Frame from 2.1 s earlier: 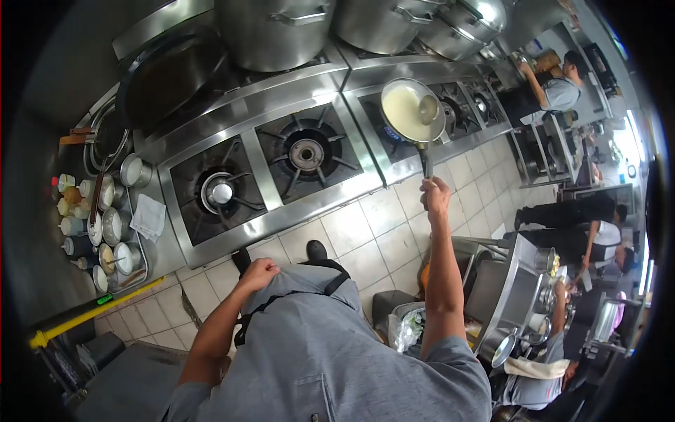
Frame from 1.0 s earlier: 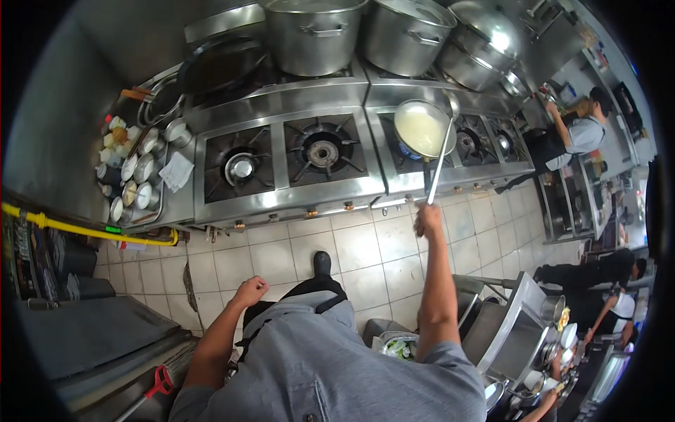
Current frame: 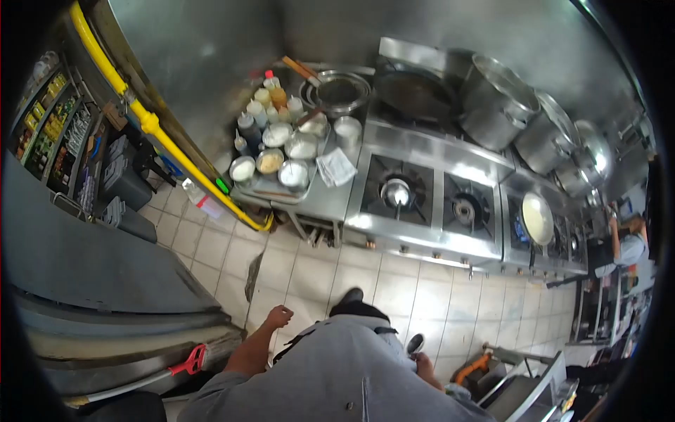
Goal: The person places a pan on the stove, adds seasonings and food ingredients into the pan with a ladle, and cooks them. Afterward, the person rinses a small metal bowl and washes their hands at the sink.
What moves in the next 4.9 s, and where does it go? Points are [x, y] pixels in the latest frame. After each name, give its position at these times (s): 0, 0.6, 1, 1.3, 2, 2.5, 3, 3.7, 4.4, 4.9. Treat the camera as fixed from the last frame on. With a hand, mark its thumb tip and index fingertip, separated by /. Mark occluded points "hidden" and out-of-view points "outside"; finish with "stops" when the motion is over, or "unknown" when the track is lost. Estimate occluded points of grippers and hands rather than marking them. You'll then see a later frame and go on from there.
metal ladle with wooden handle: [418, 354] [415, 327] [308, 334] [303, 352] [377, 377] [387, 387] [394, 391] [471, 354] [332, 291] [302, 253]
left hand: [293, 314]/[290, 316] [337, 242]/[336, 242] [348, 246]/[349, 244] [348, 267]/[356, 265] [390, 290]/[391, 284] [431, 309]/[431, 304] [487, 323]/[484, 318] [464, 368]/[460, 361] [330, 302]/[323, 297] [316, 260]/[313, 259]
right hand: [413, 362]/[411, 360] [388, 340]/[384, 344] [305, 323]/[301, 324] [295, 339]/[294, 341] [370, 375]/[367, 377] [379, 383]/[376, 386] [400, 384]/[396, 385] [509, 396]/[509, 403] [388, 388]/[397, 386] [452, 362]/[455, 367]

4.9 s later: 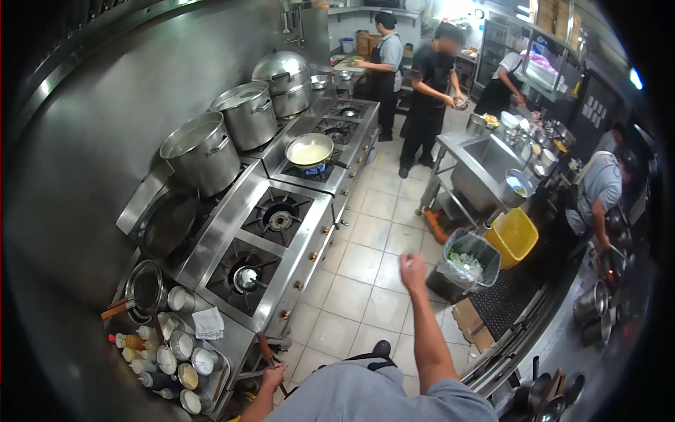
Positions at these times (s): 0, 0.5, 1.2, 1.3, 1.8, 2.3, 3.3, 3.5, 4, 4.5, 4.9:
metal ladle with wooden handle: [277, 377] [269, 378] [328, 319] [342, 307] [326, 323] [332, 288] [314, 286] [325, 285] [336, 246] [303, 216] [342, 226]
left hand: [286, 367]/[286, 369] [280, 370]/[280, 378] [346, 311]/[340, 314] [360, 303]/[353, 304] [342, 322]/[337, 324] [345, 286]/[339, 291] [320, 279]/[319, 281] [326, 277]/[326, 279] [344, 235]/[340, 238] [319, 196]/[311, 190] [315, 195]/[313, 188]
right hand: [401, 260]/[407, 257] [391, 384]/[392, 385] [398, 315]/[397, 317] [405, 317]/[403, 319] [448, 343]/[446, 344] [434, 295]/[432, 297] [408, 221]/[408, 223] [395, 213]/[395, 214] [344, 200]/[333, 200] [331, 205]/[338, 204] [363, 234]/[370, 234]

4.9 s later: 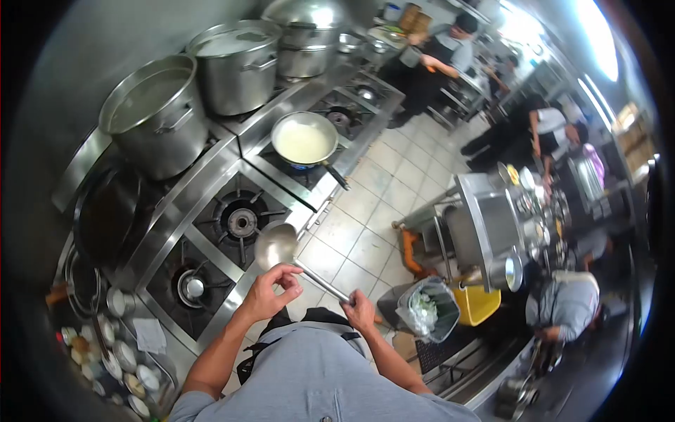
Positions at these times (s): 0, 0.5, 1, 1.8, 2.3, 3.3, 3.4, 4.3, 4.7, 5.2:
metal ladle with wooden handle: [320, 282] [373, 375] outside [346, 418] [356, 391] [382, 267] [345, 269] [357, 249] [352, 264] [346, 303]
left hand: [301, 291]/[301, 274] outside unknown
right hand: [342, 303]/[350, 303] [343, 378]/[343, 385] [333, 416]/[331, 421] [338, 417]/outside [348, 395]/[346, 399] [438, 260]/[438, 255] [484, 233]/[487, 228] [576, 149]/[578, 146] [573, 141]/[574, 138] [440, 189]/[437, 187]

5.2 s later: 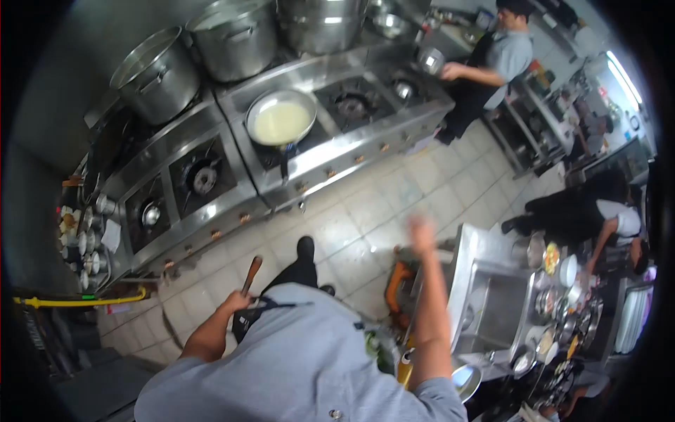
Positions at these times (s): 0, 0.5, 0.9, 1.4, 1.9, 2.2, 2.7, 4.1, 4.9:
metal ladle with wooden handle: [242, 295] [256, 267] [269, 241] [316, 223] [346, 267] [333, 280] [301, 267] [300, 239] [284, 100]
small metal bowl: [430, 60] [430, 60] [430, 60] [400, 64] [322, 57] [286, 83] [271, 80] [277, 63] [287, 40]
left hand: [252, 296]/[251, 297] [268, 267]/[266, 269] [278, 233]/[277, 237] [321, 215]/[318, 215] [348, 258]/[346, 261] [331, 268]/[331, 270] [302, 256]/[299, 258] [301, 224]/[299, 231] [287, 97]/[286, 84]
right hand: [415, 232]/[415, 228] [383, 246]/[381, 245] [400, 143]/[398, 148] [404, 98]/[398, 104] [334, 82]/[333, 89] [304, 92]/[308, 92] [299, 90]/[292, 76] [296, 87]/[288, 73] [303, 62]/[288, 49]

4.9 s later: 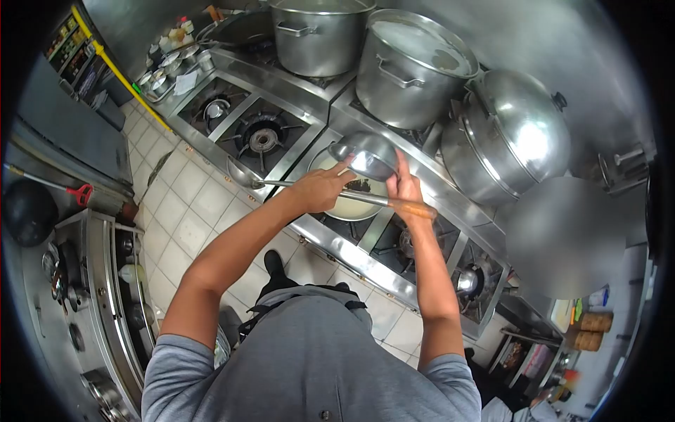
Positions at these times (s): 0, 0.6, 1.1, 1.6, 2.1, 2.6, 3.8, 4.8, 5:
metal ladle with wooden handle: [327, 191] [350, 190] [352, 191] [343, 205] [323, 173] [245, 239] [235, 262] [177, 207] [172, 216]
small metal bowl: [366, 155] [376, 155] [373, 156] [378, 156] [421, 223] outside outside stops
left hand: [332, 191]/[350, 179] [350, 187]/[365, 179] [354, 190]/[365, 180] [346, 204]/[359, 196] [326, 187]/[329, 185] [246, 253]/[249, 252] [223, 271]/[230, 268] [175, 216]/[177, 212] [170, 225]/[174, 224]
right hand: [394, 178]/[402, 149] [399, 178]/[408, 152] [397, 179]/[406, 152] [398, 181]/[408, 156] [412, 249]/[406, 247] outside outside [144, 330]/[152, 346] [135, 314]/[145, 324]

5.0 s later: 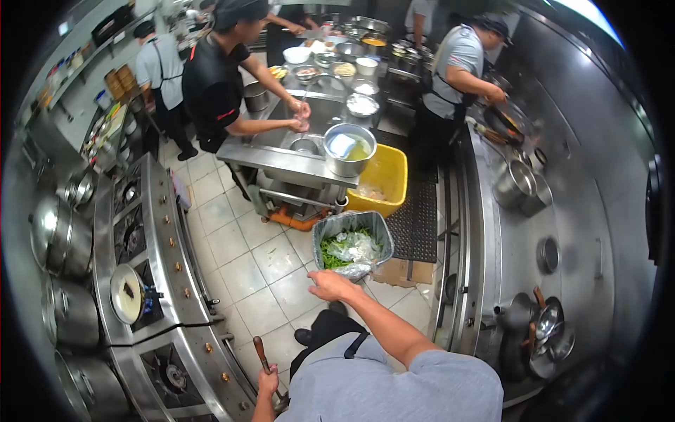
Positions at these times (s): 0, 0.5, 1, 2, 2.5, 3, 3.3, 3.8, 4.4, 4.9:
metal ladle with wooden handle: [269, 375] [303, 373] [332, 394] [359, 418] [283, 385] [242, 312] [226, 323] [259, 358] [333, 373] [289, 419]
left hand: [274, 368]/[275, 368] [308, 365]/[308, 364] [336, 385]/[336, 385] [352, 411]/[360, 409] [288, 376]/[291, 380] [248, 311]/[247, 317] [237, 323]/[238, 328] [258, 347]/[259, 345] [335, 371]/[337, 371] [292, 416]/[294, 415]
right hand: [312, 288]/[310, 274] [386, 285]/[384, 276] [412, 301]/[408, 290] [384, 227]/[378, 200] [366, 301]/[366, 298] [335, 265]/[334, 268] [302, 243]/[304, 244] [264, 231]/[268, 236] [230, 269]/[234, 270] [220, 349]/[219, 347]

